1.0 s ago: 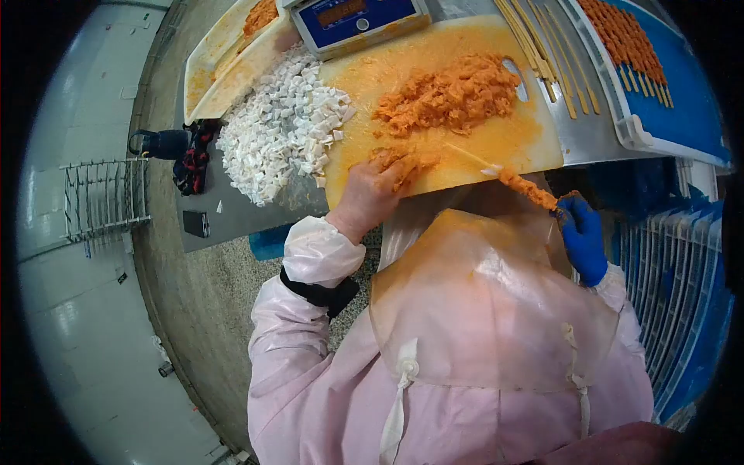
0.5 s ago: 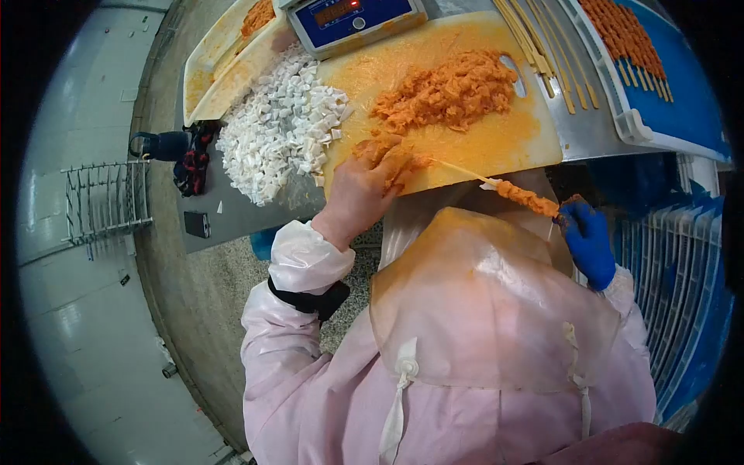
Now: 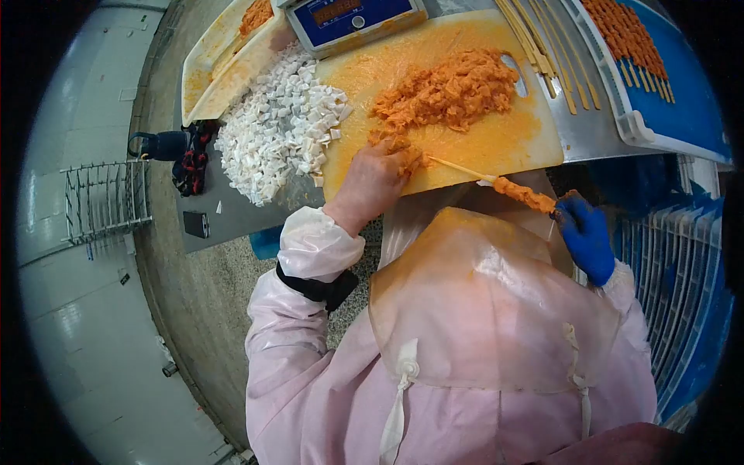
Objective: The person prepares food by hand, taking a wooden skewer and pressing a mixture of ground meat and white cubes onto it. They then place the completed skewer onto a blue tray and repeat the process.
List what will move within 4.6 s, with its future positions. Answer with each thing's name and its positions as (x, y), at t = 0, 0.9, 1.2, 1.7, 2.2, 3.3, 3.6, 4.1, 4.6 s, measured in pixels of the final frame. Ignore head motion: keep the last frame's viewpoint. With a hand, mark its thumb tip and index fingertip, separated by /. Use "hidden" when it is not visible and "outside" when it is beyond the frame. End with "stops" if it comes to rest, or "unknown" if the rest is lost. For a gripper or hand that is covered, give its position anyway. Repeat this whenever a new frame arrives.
wooden skewer with orange meat: (507, 187) (497, 181) (499, 182) (498, 181) (491, 177) (448, 169) (447, 170) (466, 139) (463, 149)
piece of orange meat: (412, 157) (410, 157) (410, 159) (409, 160) (408, 160) (415, 162) (415, 162) (430, 123) (425, 134)
left hand: (410, 169)/(415, 154) (411, 172)/(416, 155) (397, 170)/(402, 151) (394, 171)/(402, 154) (394, 173)/(403, 157) (404, 171)/(410, 156) (407, 173)/(414, 157) (381, 144)/(384, 128) (417, 143)/(428, 141)
right hand: (559, 215)/(557, 211) (544, 196)/(543, 195) (547, 198)/(546, 196) (546, 196)/(545, 192) (541, 189)/(538, 184) (495, 185)/(498, 185) (493, 186)/(495, 186) (523, 170)/(517, 177) (522, 187)/(520, 193)

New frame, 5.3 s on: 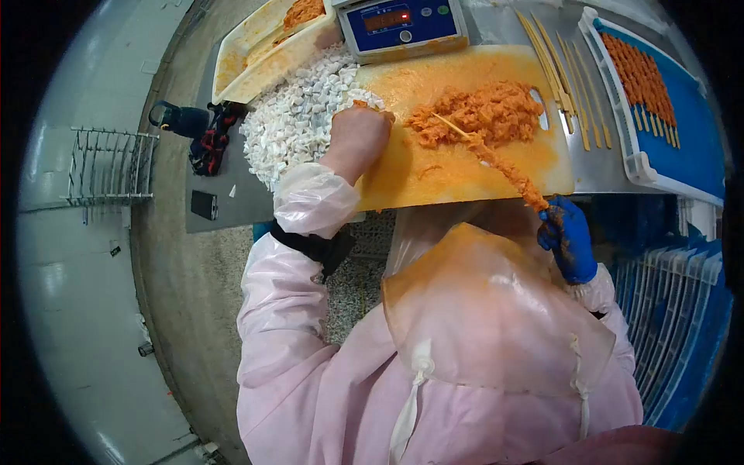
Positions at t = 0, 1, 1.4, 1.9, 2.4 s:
wooden skewer with orange meat: (505, 167) (489, 202) (488, 202) (477, 199) (457, 189)
piece of orange meat: (481, 149) (461, 186) (462, 188) (451, 184) (435, 175)
left hand: (381, 129)/(377, 128) (410, 169)/(410, 161) (415, 173)/(415, 165) stops
right hand: (552, 208)/(548, 210) (540, 228)/(539, 226) (537, 229)/(537, 226) (526, 227)/(526, 224) (505, 216)/(504, 212)

